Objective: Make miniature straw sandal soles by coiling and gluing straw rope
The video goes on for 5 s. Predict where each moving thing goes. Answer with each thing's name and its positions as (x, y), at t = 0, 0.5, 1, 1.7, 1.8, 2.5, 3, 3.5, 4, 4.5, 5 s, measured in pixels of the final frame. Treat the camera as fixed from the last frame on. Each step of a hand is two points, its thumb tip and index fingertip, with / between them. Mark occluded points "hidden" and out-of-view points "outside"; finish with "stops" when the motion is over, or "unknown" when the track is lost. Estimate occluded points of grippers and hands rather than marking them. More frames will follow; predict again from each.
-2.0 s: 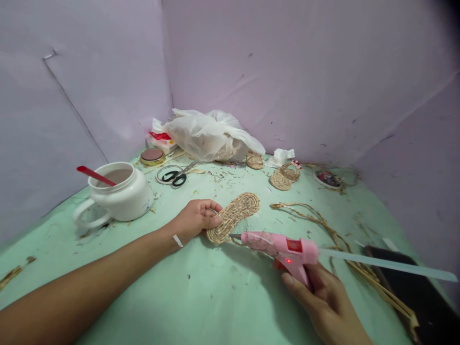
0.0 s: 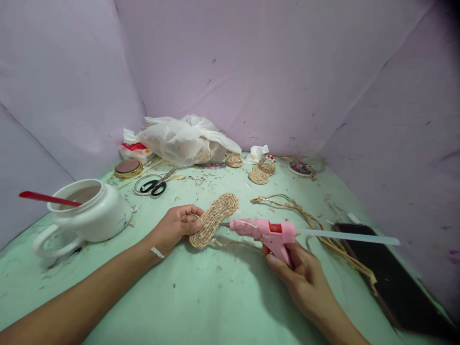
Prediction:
coiled straw sandal sole: (214, 219) (214, 219) (213, 219) (213, 219) (213, 219) (212, 218) (212, 227) (211, 232) stops
pink hot glue gun: (267, 234) (269, 233) (275, 231) (271, 233) (274, 232) (280, 229) (304, 204) (291, 197) stops
braided straw rope: (305, 217) (305, 217) (305, 217) (305, 217) (305, 217) (305, 217) (305, 217) (305, 217) (223, 266) (240, 276) (237, 268)
left hand: (209, 226)/(202, 218) (210, 225)/(202, 217) (209, 225)/(201, 216) (208, 225)/(201, 217) (208, 224)/(201, 217) (209, 225)/(201, 218) (207, 228)/(201, 224) (204, 236)/(203, 230) (198, 243)/(206, 250) (196, 253)/(199, 262) (196, 252)/(196, 264)
right hand: (266, 254)/(261, 248) (267, 250)/(266, 248) (269, 251)/(268, 248) (266, 252)/(267, 249) (267, 252)/(268, 247) (273, 249)/(272, 241) (297, 220)/(301, 221) (246, 233)/(246, 237) (231, 261)/(224, 270) (235, 254)/(252, 288) (226, 272)/(240, 283)

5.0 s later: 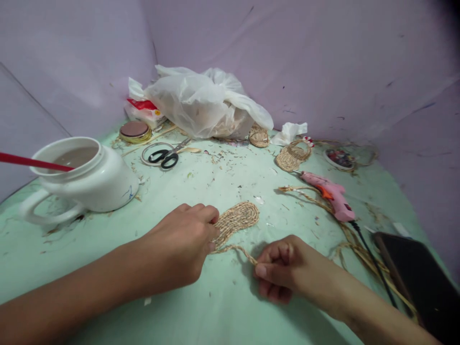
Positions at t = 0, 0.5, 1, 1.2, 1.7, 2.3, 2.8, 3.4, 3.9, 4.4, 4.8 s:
braided straw rope: (248, 257) (249, 256) (247, 262) (247, 251) (244, 243) (314, 234) (316, 239) (319, 243) (319, 238) stops
left hand: (211, 241)/(208, 253) (211, 244)/(208, 254) (210, 249)/(211, 252) (207, 253)/(210, 252) (216, 253)/(213, 251) (222, 245)/(216, 248) (221, 248)/(213, 242) (228, 251)/(217, 241) (229, 242)/(217, 240) (224, 233)/(223, 226) (222, 232)/(222, 230)
right hand: (248, 274)/(263, 288) (251, 261)/(250, 268) (244, 260)/(257, 266) (245, 249)/(258, 258) (245, 239)/(256, 247) (244, 232)/(252, 240) (238, 237)/(249, 246) (239, 230)/(248, 244) (244, 232)/(245, 240) (252, 237)/(259, 249) (261, 241)/(253, 241)

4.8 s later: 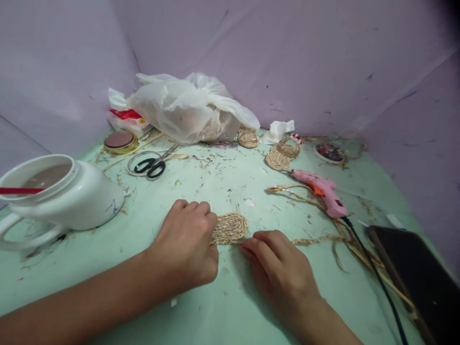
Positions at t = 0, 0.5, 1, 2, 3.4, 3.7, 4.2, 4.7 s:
coiled straw sandal sole: (226, 228) (226, 228) (225, 230) (214, 232) (216, 228) stops
braided straw rope: (309, 241) (308, 240) (307, 240) (300, 232) stops
left hand: (211, 241)/(211, 238) (210, 241)/(211, 237) (207, 244)/(209, 239) (202, 252)/(208, 237) (204, 244)/(209, 246) (204, 244)/(204, 252) (205, 240)/(204, 246) (204, 240)/(214, 236)
right hand: (250, 247)/(242, 247) (247, 241)/(243, 247) (244, 247)/(245, 260) (223, 246)/(217, 238) (224, 242)/(214, 237) (224, 242)/(212, 241) (222, 240)/(212, 242) (225, 240)/(214, 226)

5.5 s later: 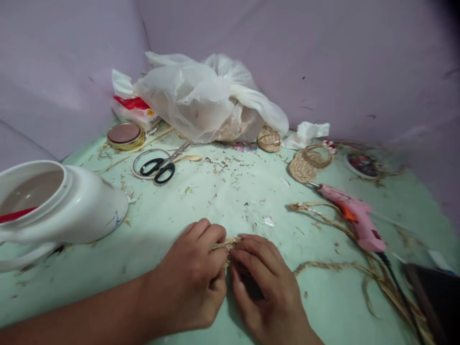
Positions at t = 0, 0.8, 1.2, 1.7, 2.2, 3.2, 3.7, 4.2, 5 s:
coiled straw sandal sole: (228, 248) (234, 262) (238, 261) (229, 262) (227, 263) (245, 259) (241, 257) (253, 255) outside
black-handled scissors: (162, 167) (162, 167) (162, 167) (162, 167) (162, 167) (162, 167) (162, 167) (162, 167) (174, 155)
braided straw rope: (327, 265) (327, 265) (327, 265) (327, 265) (327, 265) (327, 265) (336, 265) (364, 257) (364, 257)
left hand: (220, 269)/(225, 275) (216, 272)/(220, 280) (219, 270)/(222, 277) (213, 274)/(224, 276) (207, 276)/(221, 276) (232, 277)/(236, 253) (230, 268)/(235, 258) (240, 284)/(243, 250) (174, 189)/(175, 179)
right hand: (239, 272)/(229, 257) (239, 270)/(247, 234) (239, 268)/(242, 239) (238, 271)/(239, 247) (229, 273)/(239, 243) (297, 285)/(305, 244) (270, 288)/(271, 289) (342, 321)/(342, 317) outside/(362, 291)

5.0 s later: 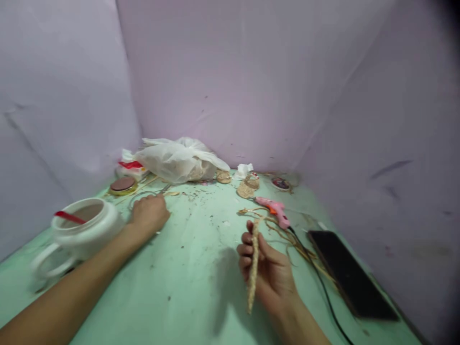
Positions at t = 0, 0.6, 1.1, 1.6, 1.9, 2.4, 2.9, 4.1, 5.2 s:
coiled straw sandal sole: (254, 267) (265, 268) (284, 283) (276, 276) (281, 280) (276, 277) (278, 280) (275, 281) (277, 284)
black-handled scissors: (164, 192) (165, 191) (182, 184) (202, 195) (145, 141) (249, 250) (249, 249) (247, 247) (246, 249)
left hand: (166, 210)/(166, 206) (166, 201)/(157, 200) (186, 188)/(182, 183) (211, 201)/(208, 188) (172, 162)/(161, 141) (228, 257)/(247, 241) (225, 253)/(249, 239) (223, 251)/(244, 240) (216, 254)/(241, 238)
right hand: (258, 235)/(252, 225) (267, 247)/(259, 238) (269, 240)/(253, 239) (265, 244)/(254, 244) (262, 245)/(253, 243) (263, 238)/(258, 241) (264, 235)/(257, 238) (261, 236)/(258, 243) (265, 232)/(259, 242)

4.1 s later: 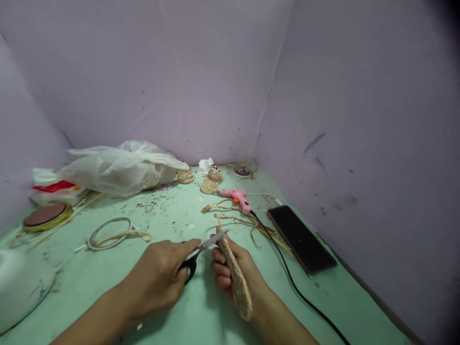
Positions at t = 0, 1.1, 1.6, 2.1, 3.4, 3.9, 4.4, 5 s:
coiled straw sandal sole: (235, 274) (236, 277) (243, 265) (226, 279) (180, 279) (78, 217) (74, 194) (16, 175)
pink hot glue gun: (237, 198) (237, 198) (237, 198) (237, 198) (228, 199) (239, 176) (215, 193) (215, 193)
black-handled scissors: (199, 251) (199, 253) (175, 239) (103, 214) (88, 227) stops
braided straw rope: (237, 217) (237, 217) (237, 217) (237, 217) (237, 217) (191, 220) (136, 251) hidden
left hand: (178, 262)/(200, 242) (173, 268)/(199, 241) (155, 259)/(162, 253) (120, 221)/(115, 213) (196, 268)/(192, 282) (85, 197)/(114, 211) (61, 208)/(100, 174) (1, 163)/(46, 168)
right hand: (220, 232)/(215, 241) (221, 227)/(216, 239) (222, 233)/(223, 237) (207, 237)/(205, 246) (244, 211)/(247, 210) (244, 188)/(247, 185) (209, 209)/(210, 193) unknown

